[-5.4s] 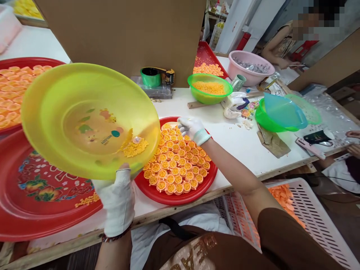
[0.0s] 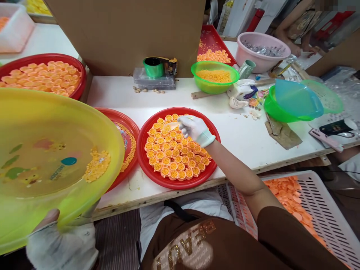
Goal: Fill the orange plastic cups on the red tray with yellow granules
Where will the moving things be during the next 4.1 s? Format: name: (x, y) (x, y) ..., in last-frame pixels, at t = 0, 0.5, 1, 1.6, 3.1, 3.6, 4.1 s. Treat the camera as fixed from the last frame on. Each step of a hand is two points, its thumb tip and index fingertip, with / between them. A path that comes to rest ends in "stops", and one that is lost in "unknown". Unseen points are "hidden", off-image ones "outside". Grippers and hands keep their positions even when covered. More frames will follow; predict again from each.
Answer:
yellow-green plastic basin: hidden hidden (115, 108) (157, 111) (83, 134) (161, 111) (161, 129)
clear plastic spoon: (170, 127) (173, 134) (167, 123) (179, 134) (138, 124) (192, 120) (188, 129)
right hand: (177, 117)/(178, 121) (176, 128)/(177, 133) (175, 114)/(173, 118) (184, 128)/(183, 131) (135, 119)/(143, 121) (193, 115)/(192, 119) (190, 125)/(188, 129)

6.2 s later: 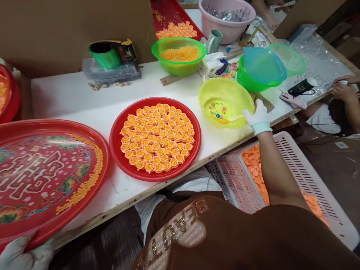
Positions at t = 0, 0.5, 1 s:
yellow-green plastic basin: (226, 103) (225, 105) (229, 112)
right hand: (243, 113)/(257, 101) (242, 118)/(245, 110) (244, 121)/(248, 112)

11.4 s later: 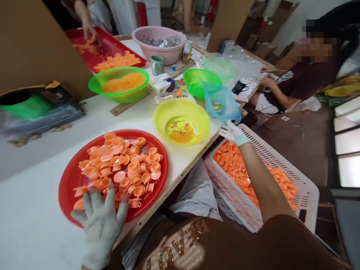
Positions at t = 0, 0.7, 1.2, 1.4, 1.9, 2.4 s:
left hand: (123, 197)/(112, 185) (143, 190)/(138, 174) (134, 202)/(133, 194) (133, 206)/(134, 201) (130, 198)/(131, 199) (127, 186)/(129, 188)
right hand: (225, 119)/(224, 123) (181, 165)/(178, 160) (152, 187)/(152, 180) (148, 185)/(151, 181) (143, 183)/(143, 182) (140, 185)/(143, 182)

